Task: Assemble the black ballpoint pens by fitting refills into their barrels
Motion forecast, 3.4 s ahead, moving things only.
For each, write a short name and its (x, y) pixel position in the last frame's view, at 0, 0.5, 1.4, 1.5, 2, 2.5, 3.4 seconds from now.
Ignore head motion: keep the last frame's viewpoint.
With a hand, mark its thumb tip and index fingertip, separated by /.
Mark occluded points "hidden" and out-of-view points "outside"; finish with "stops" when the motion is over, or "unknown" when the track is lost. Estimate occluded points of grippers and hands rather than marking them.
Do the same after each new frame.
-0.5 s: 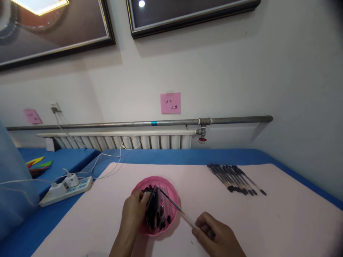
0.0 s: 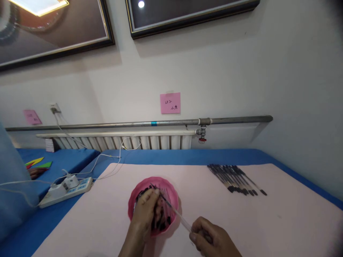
clear pen barrel: (186, 224) (189, 214) (183, 216) (184, 217) (182, 214) (181, 214) (163, 206)
left hand: (158, 187)/(159, 196) (176, 195)/(173, 203) (178, 196)/(178, 202) (178, 196)/(177, 202) (176, 195)/(179, 199) (176, 193)/(169, 204) unknown
right hand: (191, 233)/(195, 239) (194, 218)/(190, 229) (190, 219)/(187, 233) (189, 222)/(190, 238) (187, 225)/(192, 241) (188, 224)/(194, 236) (173, 209)/(164, 201)

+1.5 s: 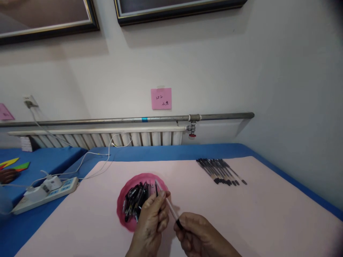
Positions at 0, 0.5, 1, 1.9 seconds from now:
clear pen barrel: (172, 210) (170, 208) (170, 207) (152, 201)
left hand: (166, 191)/(166, 196) (165, 190)/(168, 194) (165, 188)/(158, 199) unknown
right hand: (177, 214)/(178, 229) (175, 218)/(180, 232) (176, 216)/(181, 226) (162, 203)/(154, 197)

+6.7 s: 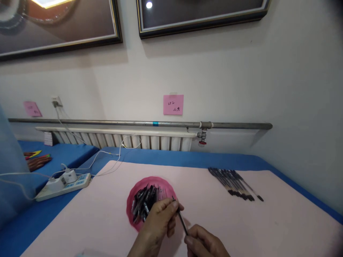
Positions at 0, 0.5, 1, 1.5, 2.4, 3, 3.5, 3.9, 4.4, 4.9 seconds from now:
clear pen barrel: (184, 225) (185, 224) (190, 224) (189, 228) (184, 219) (185, 228) (183, 223) (182, 223) (186, 221) (158, 200)
black ink refill: (182, 221) (184, 220) (186, 215) (183, 212) (179, 207) (170, 201) (179, 215) (146, 207) hidden hidden
small black pen end plug: hidden hidden hidden (195, 248) (191, 235) (192, 231) (193, 228) (193, 228) (192, 228) (191, 229)
left hand: (180, 199)/(182, 208) (179, 197)/(179, 205) (148, 191)/(143, 195) (186, 207)/(189, 216) (181, 199)/(184, 209) (175, 194)/(176, 203) (174, 193)/(176, 195) (144, 180)/(144, 185) (191, 204)/(183, 215) (156, 187)/(156, 188)

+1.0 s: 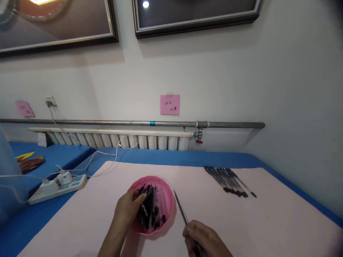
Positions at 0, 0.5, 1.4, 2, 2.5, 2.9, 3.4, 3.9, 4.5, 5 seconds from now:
clear pen barrel: (185, 221) (185, 225) (180, 217) (181, 225) (179, 221) (178, 221) (182, 218) (155, 199) hidden hidden
black ink refill: (182, 212) (179, 210) (175, 205) (166, 199) (175, 212) (142, 206) hidden hidden hidden hidden
small black pen end plug: hidden (190, 244) (186, 231) (188, 228) (189, 225) (189, 224) (188, 225) (187, 226) (187, 226) hidden
left hand: (145, 190)/(140, 195) (182, 205)/(184, 213) (177, 197)/(180, 207) (171, 193)/(172, 201) (170, 191)/(172, 193) (140, 180)/(140, 184) (187, 202)/(179, 213) (153, 186)/(153, 187) (146, 180)/(146, 179) (191, 215)/(188, 224)
right hand: (186, 221)/(184, 233) (187, 220)/(181, 238) (183, 229)/(185, 234) (186, 221)/(187, 234) (185, 225)/(190, 230) (186, 225)/(190, 230) unknown

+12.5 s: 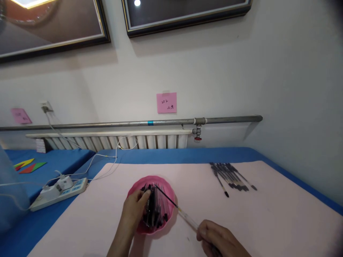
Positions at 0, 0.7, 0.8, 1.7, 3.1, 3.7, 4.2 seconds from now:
clear pen barrel: (191, 223) hidden hidden (184, 212) (184, 207) (152, 192) hidden
black ink refill: (169, 200) (134, 182) hidden hidden hidden hidden hidden
small black pen end plug: hidden hidden hidden (195, 234) (196, 232) (184, 212) hidden

